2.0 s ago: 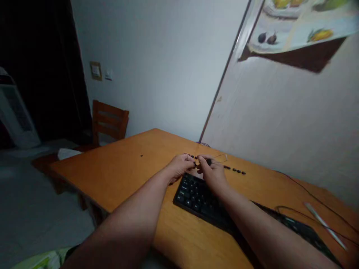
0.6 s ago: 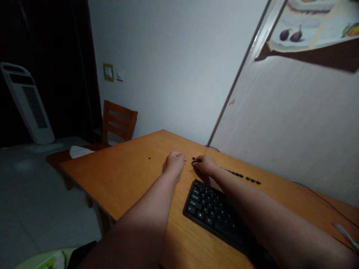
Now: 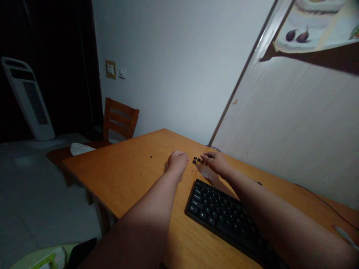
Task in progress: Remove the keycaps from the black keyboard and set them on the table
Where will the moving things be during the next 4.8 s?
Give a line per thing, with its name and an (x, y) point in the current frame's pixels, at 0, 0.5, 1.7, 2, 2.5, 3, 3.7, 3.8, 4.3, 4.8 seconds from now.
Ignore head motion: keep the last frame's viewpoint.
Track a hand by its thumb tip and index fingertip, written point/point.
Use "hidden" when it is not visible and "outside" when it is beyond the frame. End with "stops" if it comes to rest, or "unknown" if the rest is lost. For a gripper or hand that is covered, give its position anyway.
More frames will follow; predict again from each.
wire keycap puller: (210, 156) (226, 168) (211, 175) (217, 176) (229, 169) (227, 166) (211, 186) (211, 186) (221, 176) (220, 175)
black keycap: hidden hidden hidden hidden (210, 176) (205, 172) (208, 172) (208, 173) (210, 173) (208, 169)
right hand: (202, 156)/(202, 158) (215, 171)/(217, 171) (204, 179)/(207, 185) (208, 178)/(210, 184) (217, 167)/(219, 172) (216, 162)/(214, 165) (205, 192)/(204, 189) (205, 192)/(205, 190) (212, 176)/(212, 174) (210, 174)/(211, 169)

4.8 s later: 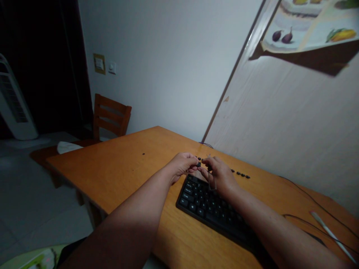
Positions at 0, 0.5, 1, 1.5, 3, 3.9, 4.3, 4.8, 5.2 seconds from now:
wire keycap puller: (210, 170) (208, 168) (207, 167) (208, 168) (197, 159) (209, 158) (219, 162) (212, 173) (209, 176)
black keycap: (199, 164) (198, 163) (198, 161) (199, 161) (192, 160) stops
left hand: (199, 164)/(199, 162) (198, 163)/(197, 161) (197, 162)/(197, 161) (198, 163)/(198, 160) (181, 156)/(181, 156) unknown
right hand: (201, 169)/(202, 164) (201, 168)/(199, 161) (199, 166)/(200, 162) (202, 166)/(199, 161) (194, 160)/(194, 159) (201, 156)/(199, 158) (210, 162)/(209, 164) (203, 174)/(202, 179) (200, 180)/(199, 184)

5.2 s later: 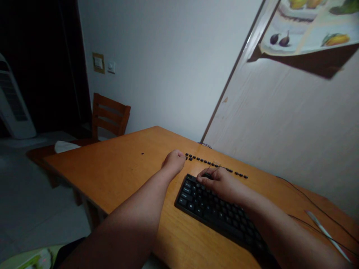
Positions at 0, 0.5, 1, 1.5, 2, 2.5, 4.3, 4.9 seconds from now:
wire keycap puller: (208, 176) (207, 174) (217, 172) (219, 169) (209, 173) (207, 163) (190, 157) (205, 150)
black keycap: hidden hidden hidden (204, 174) (199, 168) (201, 161) (188, 159) (194, 161)
left hand: (184, 159)/(184, 160) (188, 160)/(188, 161) (197, 170)/(198, 172) (203, 175)/(204, 172) (200, 171)/(199, 162) (186, 158)/(184, 157) unknown
right hand: (199, 180)/(198, 184) (195, 177)/(200, 184) (204, 175)/(209, 179) (207, 165)/(209, 171) (201, 173)/(200, 167) (202, 165)/(201, 164) (187, 158)/(187, 157) (197, 149)/(196, 152)

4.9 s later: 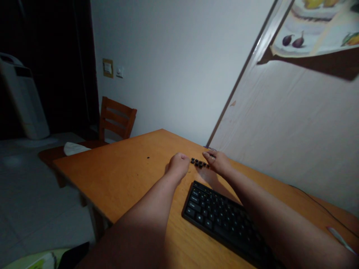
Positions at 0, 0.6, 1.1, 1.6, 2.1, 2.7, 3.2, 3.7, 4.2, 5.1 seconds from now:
wire keycap puller: (212, 155) (230, 170) (223, 182) (222, 184) (236, 183) (236, 181) (222, 188) (219, 172) (210, 167) (236, 176)
black keycap: hidden hidden hidden hidden (215, 191) (214, 181) (213, 180) (213, 169) (205, 167) (206, 167)
right hand: (204, 154)/(203, 157) (220, 171)/(220, 179) (212, 183)/(215, 193) (212, 186)/(214, 193) (223, 180)/(224, 191) (227, 179)/(223, 174) (216, 186)/(215, 183) (215, 173)/(214, 171) (208, 169)/(206, 167) (225, 177)/(227, 179)

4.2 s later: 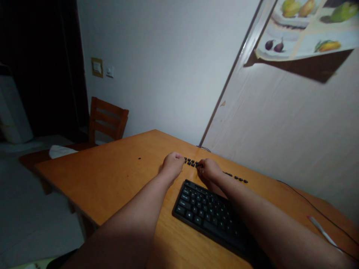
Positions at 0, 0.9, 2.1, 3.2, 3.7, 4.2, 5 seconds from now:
wire keycap puller: (203, 166) (225, 173) (224, 184) (218, 186) (217, 175) (207, 169) (227, 167)
black keycap: hidden hidden hidden (205, 178) (206, 171) (203, 169) (201, 168)
left hand: (184, 161)/(183, 161) (190, 167)/(191, 166) (201, 180)/(204, 179) (206, 181)/(205, 173) (197, 167)/(194, 160) (188, 162)/(186, 159) (186, 162)/(185, 158)
right hand: (200, 168)/(198, 166) (215, 175)/(217, 176) (212, 187)/(217, 192) (210, 182)/(207, 177) (208, 175)/(208, 172) (204, 170)/(205, 170) (221, 164)/(216, 163)

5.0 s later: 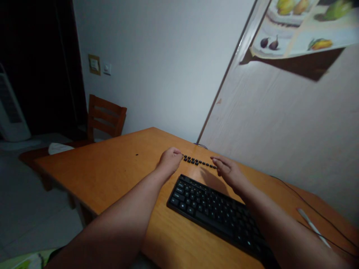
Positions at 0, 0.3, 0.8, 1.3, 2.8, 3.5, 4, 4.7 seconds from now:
wire keycap puller: (220, 162) (245, 175) (234, 174) (221, 179) (230, 176) (225, 176) (220, 177) (205, 165)
black keycap: hidden hidden hidden hidden (211, 182) (211, 173) (211, 173) (201, 164)
left hand: (182, 158)/(181, 154) (177, 152)/(176, 149) (175, 139)/(174, 139) (185, 145)/(184, 145) (208, 170)/(207, 171) (212, 176)/(211, 166) (209, 169)/(206, 162) (189, 151)/(188, 151)
right hand: (215, 160)/(211, 159) (238, 170)/(227, 166) (225, 172)/(222, 179) (211, 180)/(207, 183) (219, 172)/(220, 178) (219, 174)/(216, 168) (214, 176)/(212, 173) (203, 166)/(202, 165)

